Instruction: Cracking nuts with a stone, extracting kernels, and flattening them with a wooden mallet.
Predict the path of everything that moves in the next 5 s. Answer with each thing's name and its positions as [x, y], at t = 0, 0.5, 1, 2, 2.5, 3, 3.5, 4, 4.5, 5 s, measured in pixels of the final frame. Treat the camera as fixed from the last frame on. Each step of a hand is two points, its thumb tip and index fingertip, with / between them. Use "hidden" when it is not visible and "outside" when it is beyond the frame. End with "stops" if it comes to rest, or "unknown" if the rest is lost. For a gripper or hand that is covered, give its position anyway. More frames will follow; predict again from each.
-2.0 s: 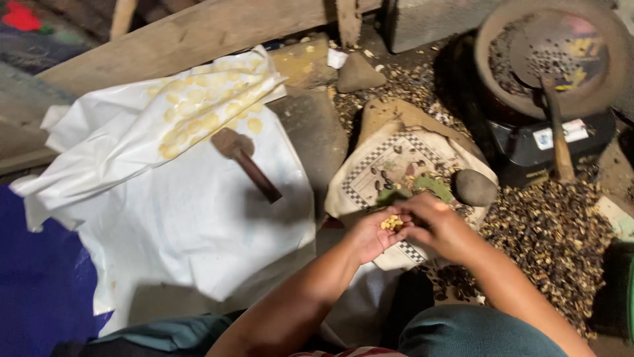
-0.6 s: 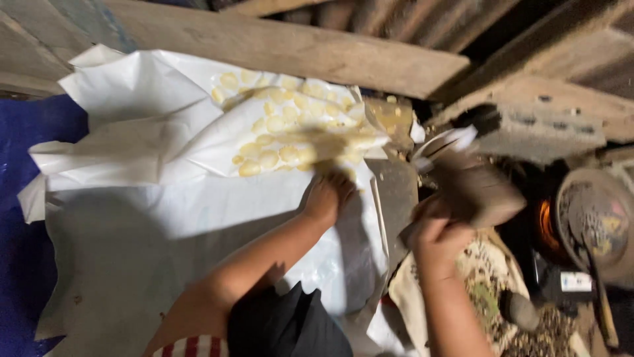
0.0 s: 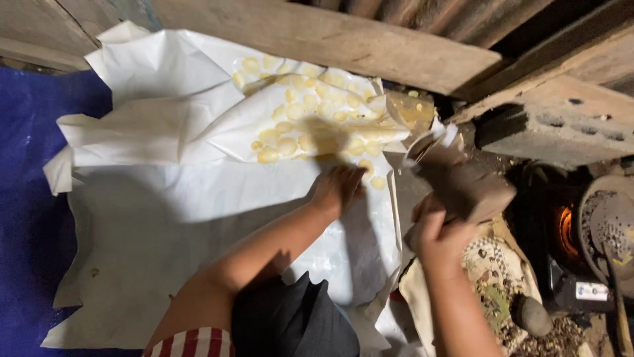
wooden mallet: [456, 193] [403, 184] [421, 165] [356, 204] [402, 184] [367, 192] [398, 181] [351, 200] [347, 191] [329, 198]
left hand: [363, 187]/[362, 171] [326, 191]/[323, 189] [342, 176]/[337, 179] [311, 207]/[310, 182] [325, 235]/[320, 225] [297, 186]/[298, 181] [323, 190]/[316, 188] [290, 200]/[290, 193] [292, 188]/[296, 180] [279, 205]/[280, 191]
right hand: [428, 201]/[424, 204] [385, 191]/[402, 197] [399, 173]/[402, 182] [345, 212]/[364, 211] [383, 199]/[389, 204] [351, 206]/[372, 212] [378, 197]/[379, 215] [338, 208]/[356, 207] [337, 201]/[348, 206] [318, 209]/[338, 204]

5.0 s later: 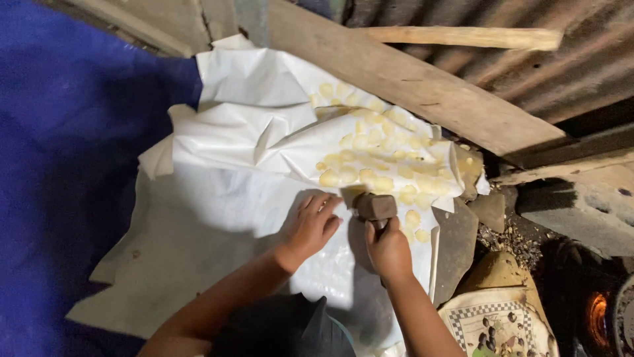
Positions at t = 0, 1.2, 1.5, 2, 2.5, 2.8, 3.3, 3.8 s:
wooden mallet: [377, 215] [410, 218] [392, 222] [370, 224] [366, 222] [439, 214] [365, 226] [375, 208]
white plastic sheet: [287, 188] [287, 188] [287, 188] [287, 188] [287, 188] [287, 188] [277, 179] [275, 184]
left hand: [334, 212]/[338, 198] [339, 216]/[344, 210] [341, 214]/[343, 213] [326, 224]/[328, 217] [319, 230]/[326, 228] [351, 221]/[355, 198] [324, 173]/[333, 154] [318, 151]/[320, 137]
right hand: [368, 223]/[386, 223] [390, 228]/[410, 236] [380, 234]/[395, 241] [359, 233]/[380, 230] [357, 233]/[375, 234] [420, 231]/[420, 238] [356, 240]/[374, 239] [367, 227]/[383, 223]

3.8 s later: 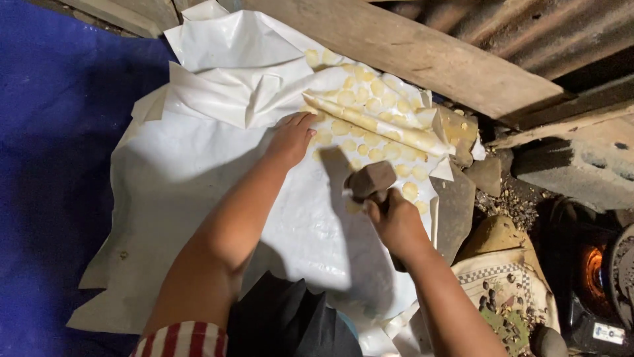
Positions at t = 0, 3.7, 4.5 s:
wooden mallet: [375, 190] [397, 192] [397, 192]
round grey stone: [550, 343] [550, 343] [547, 316]
white plastic sheet: [272, 169] [509, 210] [509, 210]
left hand: [316, 134]/[317, 118] [338, 280]/[352, 265] [483, 284]/[502, 281]
right hand: [368, 210]/[384, 205] [625, 335]/[633, 334] [530, 320]/[548, 304]

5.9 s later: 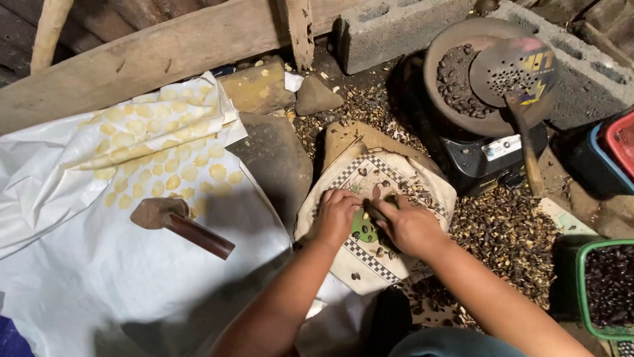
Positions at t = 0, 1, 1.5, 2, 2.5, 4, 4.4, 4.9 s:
round grey stone: [382, 209] [381, 208] [386, 194] [382, 203] [379, 198] [363, 203] [368, 199] [412, 199]
left hand: [359, 211]/[359, 208] [364, 212]/[361, 203] [352, 209]/[356, 202] [364, 214]/[360, 200] [347, 215]/[349, 203] [369, 241]/[342, 196] [369, 253]/[349, 202] [368, 230]/[370, 224]
right hand: [381, 226]/[378, 206] [383, 224]/[385, 203] [384, 207]/[391, 190] [382, 220]/[383, 197] [375, 209]/[380, 191] [364, 218]/[367, 197] [370, 216]/[367, 196] [411, 210]/[421, 191]

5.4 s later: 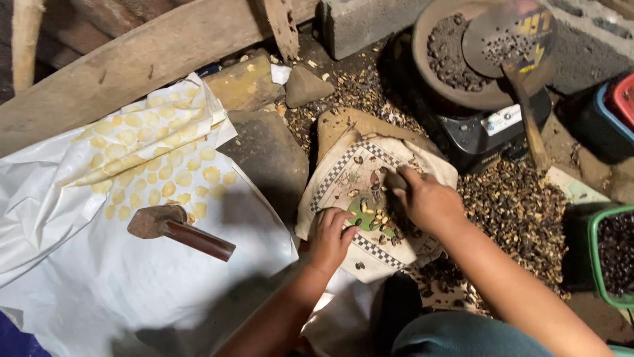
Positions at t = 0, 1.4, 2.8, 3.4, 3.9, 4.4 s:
round grey stone: [397, 181] [374, 182] [419, 183] stops
left hand: [359, 225]/[354, 217] [357, 211]/[353, 192] outside outside outside outside
right hand: [395, 193]/[401, 170] [379, 198]/[380, 176] [399, 208]/[399, 198] [396, 223]/[395, 211] [383, 231]/[381, 226] [389, 207]/[383, 206]

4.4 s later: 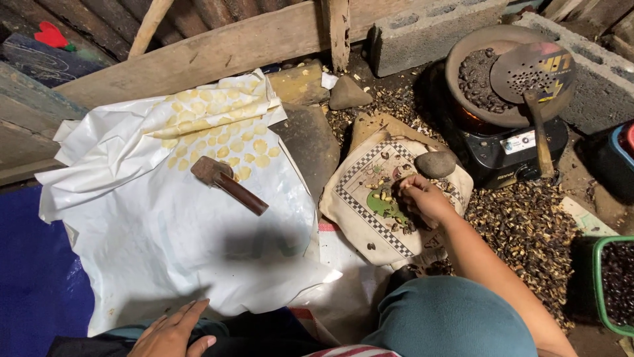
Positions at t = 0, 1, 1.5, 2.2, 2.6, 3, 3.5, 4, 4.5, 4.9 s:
perforated metal skimmer with wooden handle: [530, 96] [530, 96] [530, 96] [530, 96] [530, 96] [530, 96] [530, 96] [530, 96] [562, 69] [520, 86]
handful of yellow kernels: [384, 193] hidden hidden hidden hidden hidden hidden [376, 203] [380, 213] [383, 221]
left hand: [209, 339]/[201, 301] [213, 339]/[206, 302] [213, 340]/[207, 302] [213, 340]/[207, 303] [219, 338]/[213, 299] [242, 320]/[243, 292] [355, 206]/[358, 209] [375, 194]/[387, 191] [381, 221]/[386, 228] [379, 211]/[383, 224]
right hand: [405, 190]/[400, 189] [376, 194]/[377, 187] [393, 205]/[393, 197] [379, 196]/[379, 197] [382, 201]/[378, 197] [380, 181]/[376, 183] [381, 185]/[380, 185] [411, 182]/[413, 182] [567, 131]/[572, 115] [553, 129]/[547, 123]

